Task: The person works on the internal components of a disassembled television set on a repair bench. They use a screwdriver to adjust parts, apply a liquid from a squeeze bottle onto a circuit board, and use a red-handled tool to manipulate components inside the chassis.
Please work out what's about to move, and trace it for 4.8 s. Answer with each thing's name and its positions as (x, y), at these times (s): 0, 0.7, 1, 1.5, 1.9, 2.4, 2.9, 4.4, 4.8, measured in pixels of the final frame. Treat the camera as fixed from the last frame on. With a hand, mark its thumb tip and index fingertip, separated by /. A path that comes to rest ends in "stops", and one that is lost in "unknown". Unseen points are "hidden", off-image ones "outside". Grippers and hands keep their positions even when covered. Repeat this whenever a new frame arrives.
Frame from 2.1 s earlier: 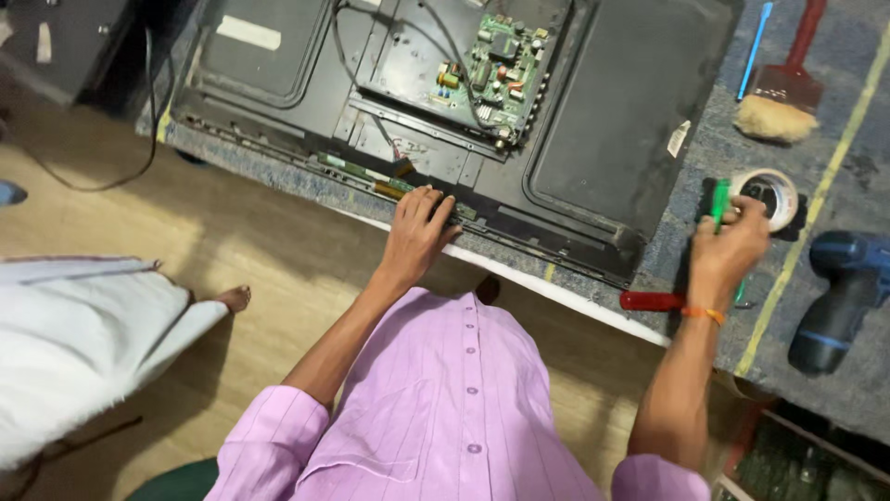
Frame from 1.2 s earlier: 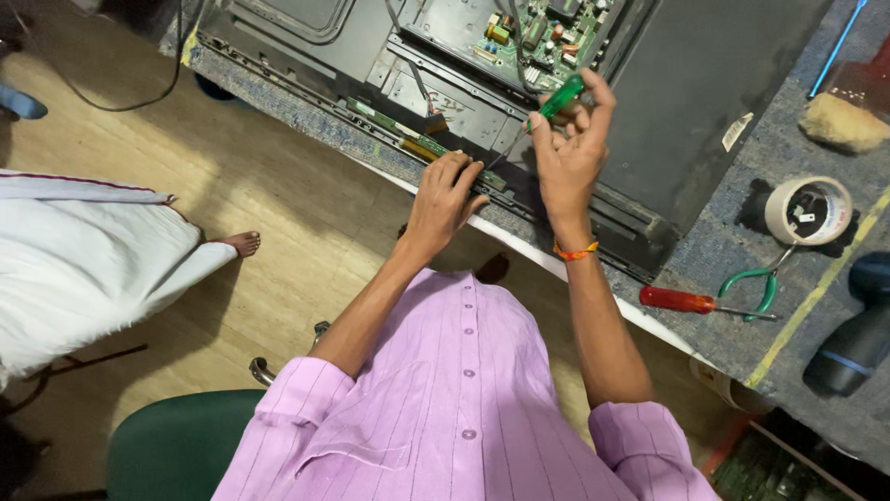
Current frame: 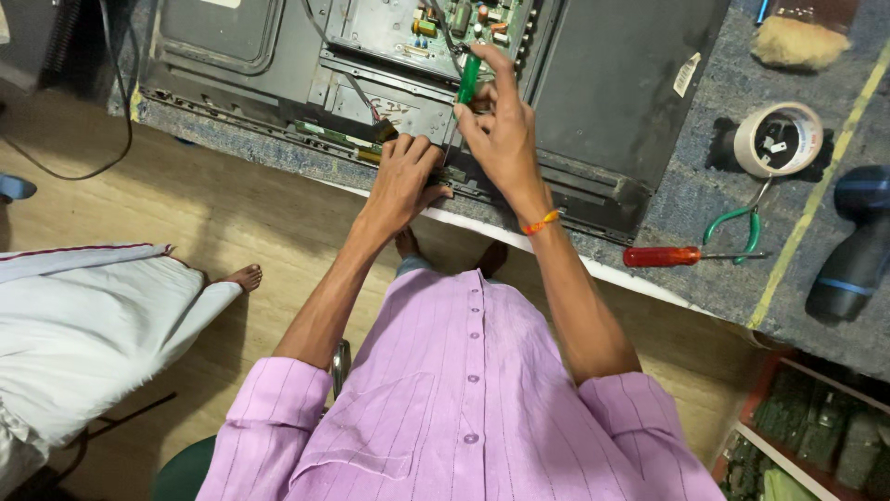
green-handled screwdriver: (464, 95) (501, 95) (491, 96) (588, 165) (656, 192) (728, 212) stops
left hand: (448, 192)/(440, 160) (451, 197)/(445, 161) (453, 197)/(447, 162) (444, 173)/(445, 163) (454, 184)/(438, 166) (465, 168)/(434, 149) (631, 281)/(619, 270) (838, 447)/(807, 425) (615, 390)/(595, 380)
right hand: (462, 107)/(480, 46) (509, 108)/(545, 52) (500, 106)/(539, 55) (604, 161)/(677, 155) (671, 182)/(741, 171) (696, 202)/(741, 184) (885, 391)/outside unknown

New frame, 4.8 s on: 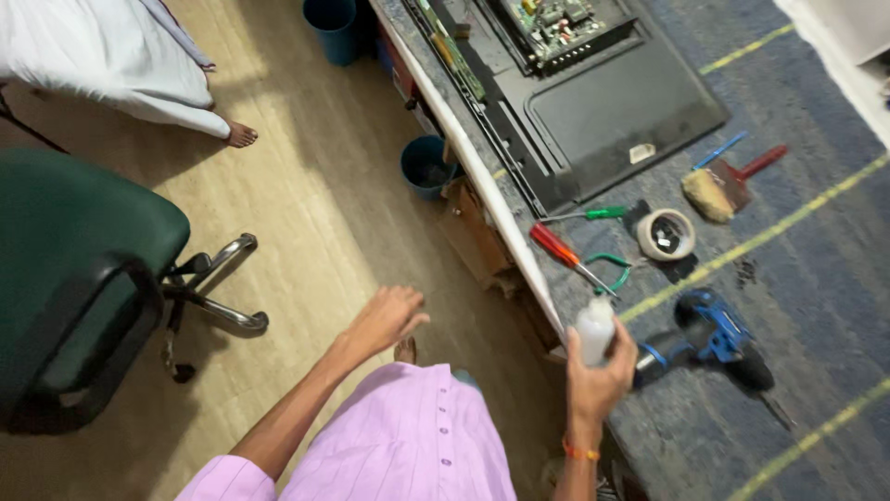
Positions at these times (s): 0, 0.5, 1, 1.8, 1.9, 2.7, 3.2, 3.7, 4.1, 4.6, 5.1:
translucent squeeze bottle: (595, 331) (521, 177) (501, 157) (504, 156) stops
left hand: (427, 324)/(419, 309) (450, 146)/(455, 121) (449, 134)/(463, 104) (457, 136)/(471, 112) stops
right hand: (576, 333)/(616, 322) (507, 190)/(538, 166) (488, 173)/(514, 148) (489, 170)/(516, 146) (489, 172)/(517, 146) (491, 170)/(517, 147) stops

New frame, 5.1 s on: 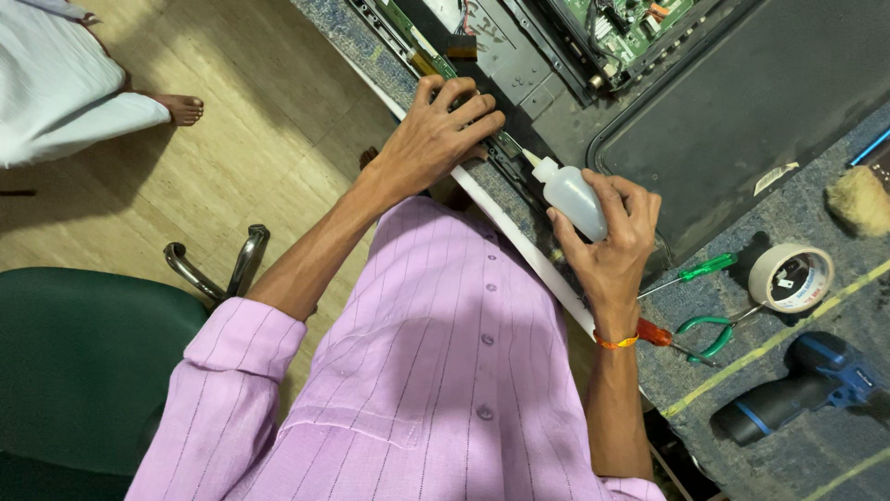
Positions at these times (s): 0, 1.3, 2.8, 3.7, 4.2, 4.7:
green-handled screwdriver: (688, 274) (688, 274) (688, 274) (688, 274) (756, 272) (601, 110)
translucent squeeze bottle: (572, 199) (684, 214) outside outside stops
left hand: (485, 152)/(500, 118) (479, 157)/(495, 120) (466, 152)/(480, 115) (462, 148)/(475, 110) (462, 146)/(481, 109) (465, 144)/(483, 106)
right hand: (553, 215)/(585, 177) (645, 223)/(691, 208) outside (725, 255)/(753, 249) (761, 260)/(829, 253) (604, 103)/(660, 73)

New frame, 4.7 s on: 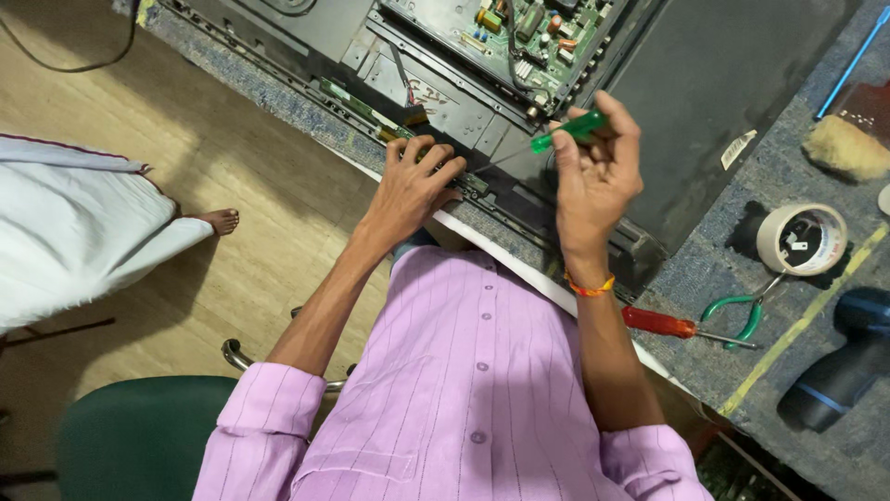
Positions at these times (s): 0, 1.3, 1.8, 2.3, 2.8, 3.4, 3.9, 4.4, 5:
green-handled screwdriver: (545, 142) (552, 149) (524, 163) (569, 169) (543, 214) (547, 180) (543, 173) (526, 157) (516, 201)
right hand: (562, 132)/(602, 95) (574, 142)/(613, 99) (532, 169)/(546, 135) (601, 167)/(633, 147) (555, 233)/(576, 226) (573, 194)/(600, 175) (571, 182)/(592, 158) (542, 158)/(551, 120) (527, 212)/(533, 183)

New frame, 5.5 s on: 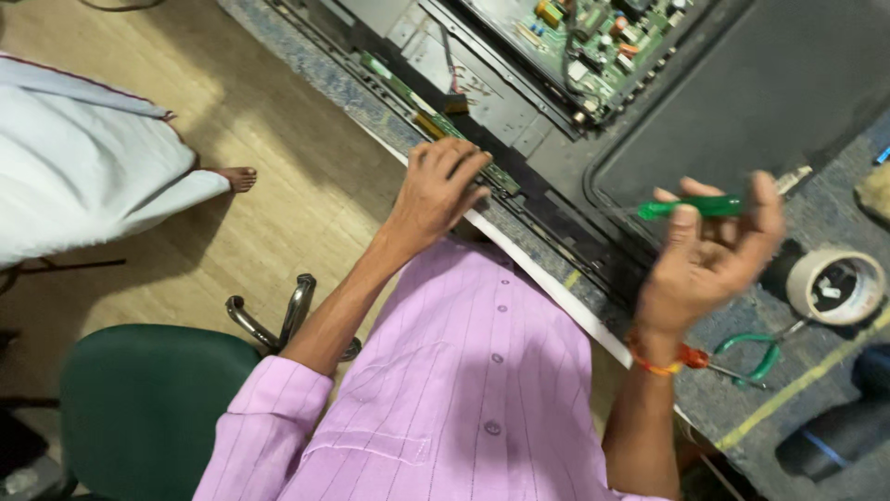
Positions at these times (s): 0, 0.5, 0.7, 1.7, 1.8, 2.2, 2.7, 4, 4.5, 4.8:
green-handled screwdriver: (654, 210) (819, 277) (811, 286) (765, 285) stops
translucent squeeze bottle: hidden hidden hidden outside outside (664, 187) (515, 149) (513, 150) (519, 154) (617, 160)
left hand: (484, 190)/(483, 153) (377, 76)/(355, 34) (380, 82)/(370, 50) (417, 123)/(423, 97) (417, 121)/(424, 96) (418, 130)/(434, 98) (420, 111)/(444, 87) (419, 106)/(441, 87) (424, 100)/(443, 83) (428, 110)/(441, 87)
right hand: (692, 207)/(760, 190) (806, 282)/(836, 267) (797, 294)/(829, 279) outside unknown

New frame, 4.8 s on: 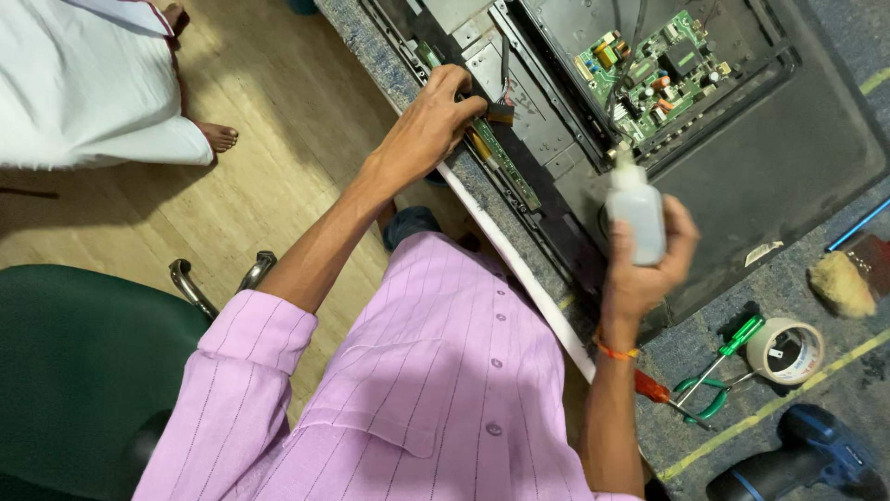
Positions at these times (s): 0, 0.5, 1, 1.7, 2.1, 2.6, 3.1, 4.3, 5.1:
translucent squeeze bottle: (634, 214) (848, 376) (832, 419) (815, 413) (813, 412) (778, 306) (553, 189) (645, 210) (812, 393)
left hand: (464, 125)/(483, 107) (458, 121)/(480, 105) (473, 139)/(480, 112) stops
right hand: (621, 220)/(666, 200) outside (833, 410)/outside (809, 402)/(889, 444) (809, 399)/(887, 445) (725, 313)/(796, 324) (538, 202)/(567, 167) (629, 217)/(668, 201) (831, 401)/(849, 396)

